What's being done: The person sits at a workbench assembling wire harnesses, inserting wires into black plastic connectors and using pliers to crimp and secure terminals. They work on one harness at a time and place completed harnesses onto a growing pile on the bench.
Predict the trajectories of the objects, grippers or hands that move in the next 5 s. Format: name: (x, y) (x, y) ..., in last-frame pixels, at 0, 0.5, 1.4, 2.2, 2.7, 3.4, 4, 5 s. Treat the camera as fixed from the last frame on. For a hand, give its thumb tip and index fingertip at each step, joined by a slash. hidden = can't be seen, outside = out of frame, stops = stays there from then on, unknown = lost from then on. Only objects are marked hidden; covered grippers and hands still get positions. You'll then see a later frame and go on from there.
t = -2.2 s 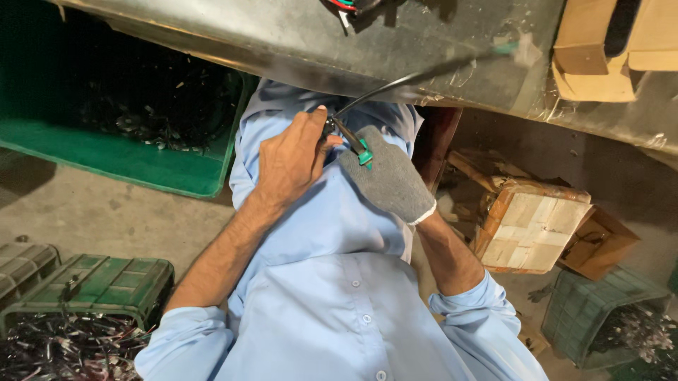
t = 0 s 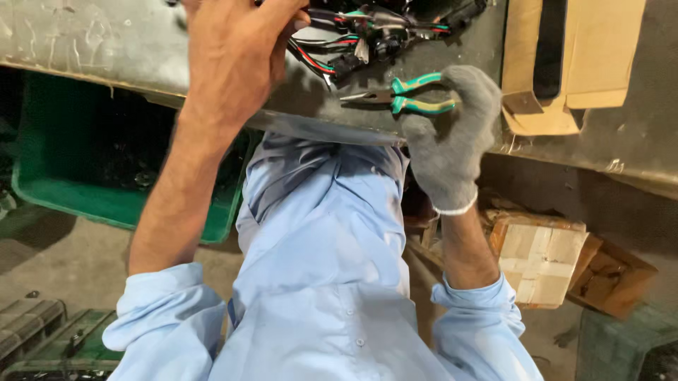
green and yellow long-nose pliers: (400, 96) (400, 96) (400, 96) (400, 96) (400, 96) (400, 96) (379, 187) (350, 191)
black wire harness with connector: hidden (332, 136) (386, 112) (416, 142) (424, 146) (414, 130) (397, 129) (384, 119)
left hand: (306, 18)/(317, 4) (308, 156)/(289, 127) (338, 203)/(335, 170) (332, 191)/(334, 177) (337, 186)/(345, 175) (339, 187)/(342, 172) (335, 191)/(324, 160) (331, 183)/(312, 159)
right hand: (408, 110)/(456, 67) (384, 162)/(384, 147) (364, 156)/(351, 155) (338, 196)/(344, 171) (342, 195)/(345, 182) (343, 181)/(349, 175) (359, 179)/(366, 177) (337, 200)/(350, 186)

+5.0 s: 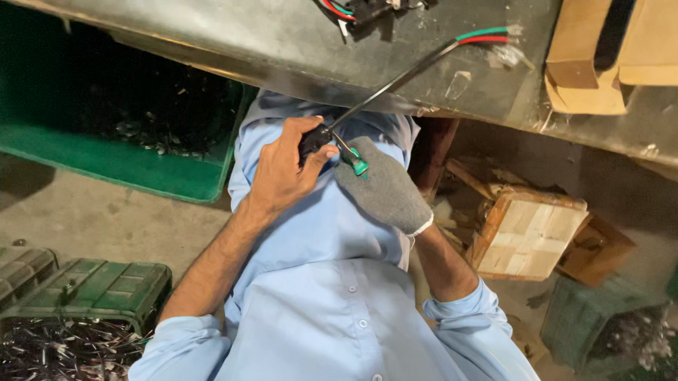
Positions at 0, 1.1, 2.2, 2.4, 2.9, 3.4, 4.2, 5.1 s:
green and yellow long-nose pliers: (356, 161) (341, 142) (404, 100) (426, 51) stops
black wire harness with connector: (400, 80) (396, 66) (119, 104) hidden hidden hidden hidden hidden
black wire harness with connector: hidden hidden hidden hidden hidden (355, 73) (338, 88) (445, 104)
left hand: (335, 151)/(315, 121) (325, 132)/(307, 97) (233, 108)/(176, 85) (200, 75)/(160, 51) outside (338, 77)/(320, 30) (192, 90)/(191, 14) (347, 152)/(355, 143)
right hand: (340, 169)/(354, 154) (324, 153)/(340, 135) (388, 114)/(395, 79) (389, 71)/(425, 19) (405, 55)/outside (402, 123)/(396, 119) (371, 134)/(363, 126) (354, 160)/(359, 146)

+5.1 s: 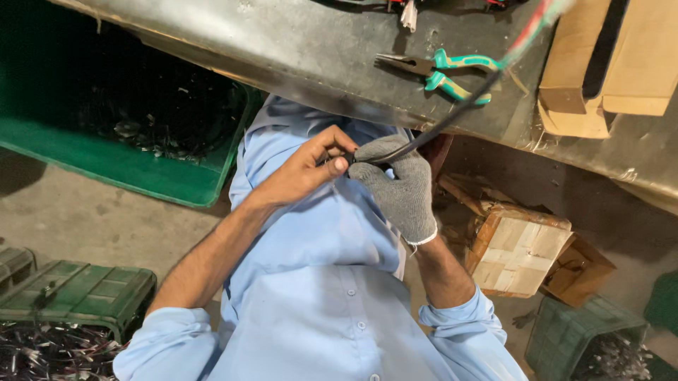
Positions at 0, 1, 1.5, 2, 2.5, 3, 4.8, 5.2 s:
green and yellow long-nose pliers: (438, 71) (438, 71) (362, 169) (370, 158) (363, 169) (357, 161) (425, 68) (425, 69)
black wire harness with connector: (445, 122) (419, 81) (429, 102) (432, 97) (415, 91) (421, 107) hidden hidden
black wire harness with connector: hidden hidden hidden hidden hidden hidden outside (415, 114)
left hand: (350, 162)/(357, 153) (332, 128)/(342, 119) (351, 167)/(344, 145) (345, 159)/(339, 137) (345, 155)/(332, 126) (336, 144)/(336, 121) outside (390, 131)/(404, 89)
right hand: (357, 170)/(362, 156) (390, 129)/(449, 81) (343, 166)/(352, 144) (349, 165)/(358, 148) (345, 174)/(360, 164) (342, 169)/(360, 157) (425, 71)/(474, 37) (452, 140)/(450, 129)

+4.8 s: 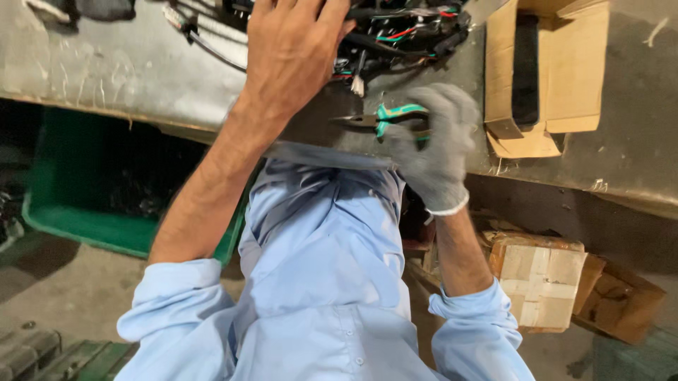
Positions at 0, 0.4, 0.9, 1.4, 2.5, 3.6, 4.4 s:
green and yellow long-nose pliers: (383, 121) (384, 121) (384, 121) (384, 121) (384, 121) (352, 206) (357, 212)
black wire harness with connector: (366, 40) (377, 156) (359, 194) (399, 139) (422, 152) (401, 138) (381, 135)
left hand: (347, 34)/(343, 6) (356, 172)/(358, 138) (316, 197)/(304, 183) (343, 212)/(338, 183) (357, 211)/(356, 190) (343, 213)/(329, 186) (339, 207)/(321, 183)
right hand: (387, 123)/(419, 93) (416, 174)/(411, 164) (359, 209)/(353, 182) (367, 175)/(359, 174) (364, 201)/(368, 189) (342, 211)/(345, 190) (344, 221)/(358, 207)

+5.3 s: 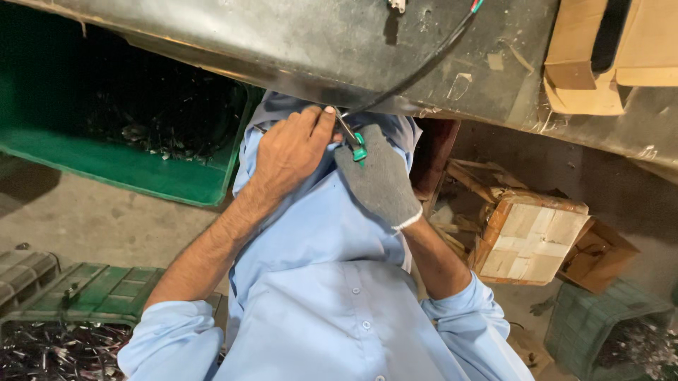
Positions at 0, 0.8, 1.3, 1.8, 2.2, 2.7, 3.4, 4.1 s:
green and yellow long-nose pliers: (356, 146) (388, 132) (413, 48) stops
black wire harness with connector: (415, 76) (214, 128) hidden hidden hidden hidden hidden hidden
black wire harness with connector: hidden hidden hidden hidden (347, 123) (354, 144) (395, 148) (448, 101)
left hand: (339, 135)/(329, 106) (247, 117)/(196, 97) outside unknown
right hand: (340, 155)/(360, 147) (371, 135)/(376, 109) (381, 65)/(412, 25) (474, 70)/(545, 24) (390, 147)/(384, 132) (354, 160)/(351, 133) (349, 147)/(354, 136) (367, 152)/(375, 141)

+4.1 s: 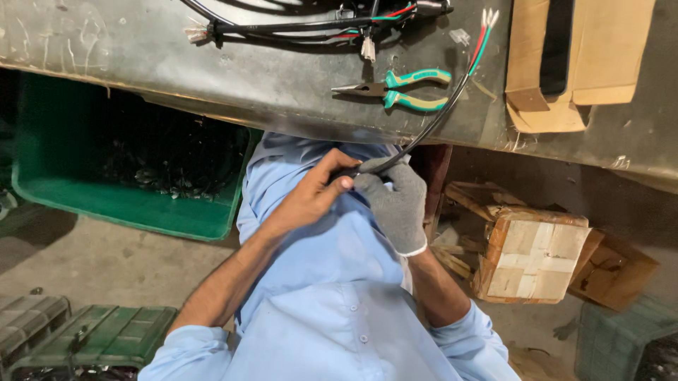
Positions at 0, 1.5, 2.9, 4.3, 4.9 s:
green and yellow long-nose pliers: (391, 90) (353, 171) (348, 174) (388, 95) (389, 94)
black wire harness with connector: (429, 129) (407, 117) (399, 108) hidden hidden
black wire harness with connector: (318, 25) (318, 25) (318, 25) (318, 25) (373, 158)
left hand: (352, 182)/(356, 168) (335, 190)/(327, 169) (332, 168)/(318, 141) (233, 127)/(190, 102) (331, 171)/(346, 145)
right hand: (359, 179)/(366, 169) (346, 181)/(347, 164) (333, 183)/(349, 170) (358, 117)/(386, 72) (395, 164)/(399, 150)

